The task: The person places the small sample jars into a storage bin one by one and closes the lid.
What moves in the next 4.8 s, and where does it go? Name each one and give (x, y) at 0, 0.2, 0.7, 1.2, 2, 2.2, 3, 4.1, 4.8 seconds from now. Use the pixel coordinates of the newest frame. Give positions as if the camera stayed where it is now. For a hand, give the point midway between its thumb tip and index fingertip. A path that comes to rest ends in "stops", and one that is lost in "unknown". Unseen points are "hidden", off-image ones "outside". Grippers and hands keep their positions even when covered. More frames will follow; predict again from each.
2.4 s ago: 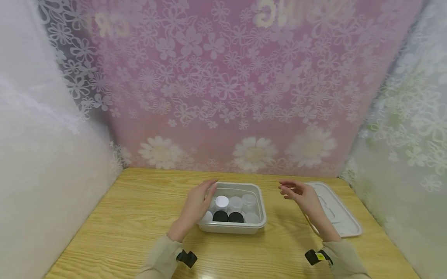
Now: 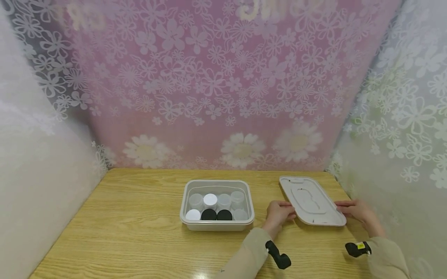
white plastic bin lid: (312, 201) (312, 197) (308, 187) (293, 180) (263, 170) (256, 172) (251, 175) (233, 192) (228, 187)
left hand: (299, 206) (299, 201) (294, 192) (281, 187) (261, 185) (260, 188) (227, 178) (204, 182) (198, 177)
right hand: (339, 205) (339, 202) (336, 193) (320, 183) (297, 180) (292, 183) (289, 181) (273, 184) (268, 180)

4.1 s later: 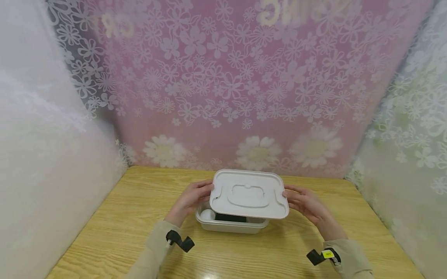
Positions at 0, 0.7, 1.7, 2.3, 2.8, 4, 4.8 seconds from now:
white plastic bin lid: (249, 194) (244, 189) (241, 179) (237, 184) (241, 184) (235, 191) (233, 196)
left hand: (219, 183) (214, 178) (209, 175) (207, 182) (209, 183) (206, 182) (205, 188)
right hand: (289, 189) (283, 184) (281, 179) (280, 182) (281, 184) (275, 189) (269, 193)

